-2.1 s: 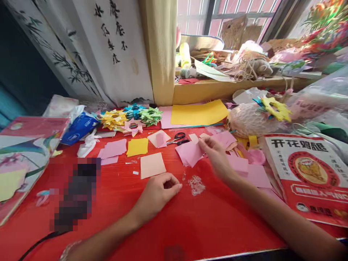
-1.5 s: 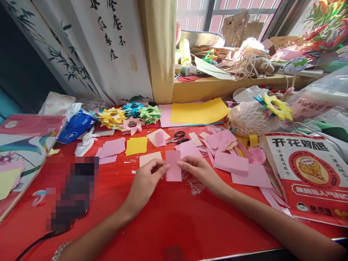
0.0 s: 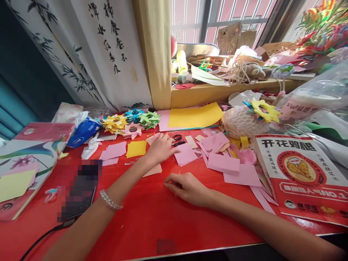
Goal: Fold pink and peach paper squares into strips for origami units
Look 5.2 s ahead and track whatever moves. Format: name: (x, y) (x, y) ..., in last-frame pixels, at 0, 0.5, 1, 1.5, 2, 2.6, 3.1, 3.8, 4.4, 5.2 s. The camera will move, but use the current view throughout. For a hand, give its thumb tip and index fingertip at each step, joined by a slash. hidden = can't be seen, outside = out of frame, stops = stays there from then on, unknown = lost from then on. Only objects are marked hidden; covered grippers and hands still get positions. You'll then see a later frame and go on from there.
pink paper square: (185, 154) (178, 143) (168, 155) (171, 161) (170, 169) (170, 170) (170, 174) (170, 176) (172, 174) (177, 175)
left hand: (178, 149)/(175, 144) (174, 142)/(169, 147) (160, 156)/(159, 152) (169, 170)/(175, 159) (170, 162)/(170, 156) (171, 165)/(174, 157) (170, 164)/(169, 165) (170, 167)/(169, 168) (170, 167)/(168, 173) (175, 170)/(174, 176)
right hand: (167, 185)/(164, 187) (171, 167)/(168, 171) (172, 163)/(171, 168) (179, 157)/(172, 165) (174, 162)/(176, 168) (174, 161)/(172, 167) (173, 164)/(172, 173) (173, 165)/(170, 172) (175, 162)/(177, 173) (177, 160)/(180, 168)

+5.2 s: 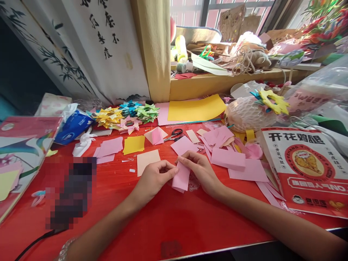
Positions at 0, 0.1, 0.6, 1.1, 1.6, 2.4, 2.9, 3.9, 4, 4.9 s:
pink paper square: (182, 175) (182, 174) (184, 168) (182, 174) (167, 145) (139, 137) (142, 139) stops
pink paper square: (184, 146) (184, 146) (184, 146) (184, 146) (184, 146) (181, 148) (170, 158) (170, 157) (171, 159) (176, 163)
left hand: (179, 168)/(177, 174) (180, 168)/(178, 173) (177, 176)/(178, 172) (167, 159)/(165, 165) (160, 154)/(160, 160) (147, 150)/(148, 145) (167, 159)/(167, 157) (165, 162)/(168, 147) (165, 161)/(167, 143) (185, 185)/(178, 151)
right hand: (180, 157)/(183, 165) (181, 156)/(183, 165) (188, 146)/(187, 153) (180, 157)/(178, 159) (189, 147)/(185, 142) (181, 159)/(183, 140) (175, 171)/(172, 148) (183, 154)/(175, 157) stops

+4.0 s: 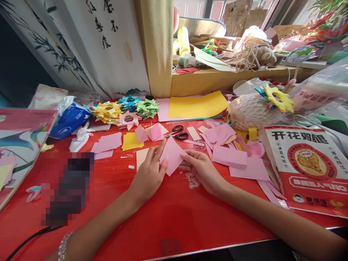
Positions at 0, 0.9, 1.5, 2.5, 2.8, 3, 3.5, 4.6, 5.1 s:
pink paper square: (172, 155) (177, 160) (172, 154) (176, 161) (175, 165) (176, 165) (175, 169) (174, 173) (174, 176)
left hand: (166, 158)/(168, 139) (186, 182)/(180, 148) (172, 164)/(158, 131) (177, 175)/(173, 142) (173, 165)/(178, 143) (175, 166)/(179, 144) (172, 160)/(172, 151) (173, 162)/(171, 165) (172, 159)/(171, 165)
right hand: (183, 152)/(176, 155) (184, 150)/(177, 152) (185, 150)/(181, 156) (184, 152)/(174, 152) (183, 153)/(174, 153) (183, 153)/(173, 155) (181, 157)/(174, 159) (179, 161)/(174, 164) (178, 161)/(177, 166)

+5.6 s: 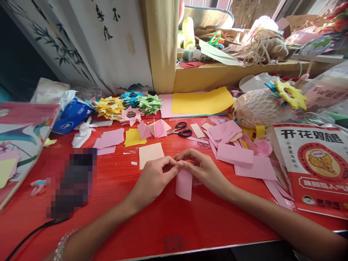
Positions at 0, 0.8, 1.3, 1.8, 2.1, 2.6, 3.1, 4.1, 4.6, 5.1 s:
pink paper square: (184, 182) (185, 168) (135, 133) stops
peach paper square: (151, 154) (151, 154) (151, 154) (154, 156) (152, 163) (162, 156) (177, 161) (172, 172) (177, 172) (177, 171)
right hand: (180, 162)/(180, 163) (189, 145)/(194, 154) (190, 144)/(187, 149) (186, 149)/(183, 157) (186, 150)/(182, 158) (180, 156)/(177, 157) (184, 155)/(178, 161) (181, 160)/(175, 164) (182, 159)/(180, 166) (181, 159)/(179, 169)

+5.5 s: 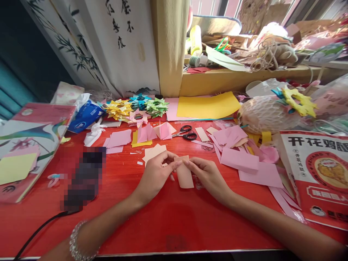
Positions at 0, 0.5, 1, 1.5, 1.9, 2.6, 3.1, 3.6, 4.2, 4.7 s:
peach paper square: (184, 172) (184, 173) (185, 169) (186, 168) (189, 164) (192, 179) (191, 184) (199, 164) (160, 133) (148, 133)
left hand: (182, 159)/(182, 162) (180, 158)/(178, 164) (181, 159)/(178, 165) (186, 164)/(182, 171) (186, 166)/(180, 173) (188, 174)/(185, 178) (188, 170)/(188, 174) (189, 174)/(186, 178) (155, 139)/(158, 142) (156, 149)/(155, 147)
right hand: (186, 161)/(185, 171) (185, 162)/(184, 172) (187, 162)/(184, 169) (189, 155)/(184, 155) (193, 150)/(188, 155) (185, 159)/(189, 165) (185, 161)/(189, 168) (201, 144)/(204, 152) (199, 145)/(195, 151) (197, 146)/(193, 152)

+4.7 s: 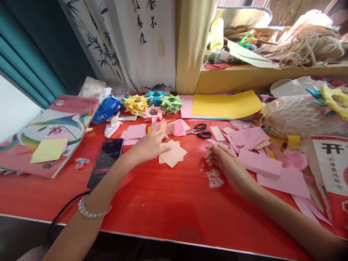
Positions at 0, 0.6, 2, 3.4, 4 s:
peach paper square: (173, 154) (174, 154) (205, 152) (205, 164) (205, 165)
left hand: (171, 144)/(169, 141) (170, 153)/(167, 145) (200, 169)/(204, 159) (199, 158)/(195, 161) (198, 158)/(192, 162)
right hand: (214, 143)/(208, 150) (207, 149)/(203, 155) (210, 148)/(203, 150) (205, 155)/(208, 162) (204, 155)/(205, 163)

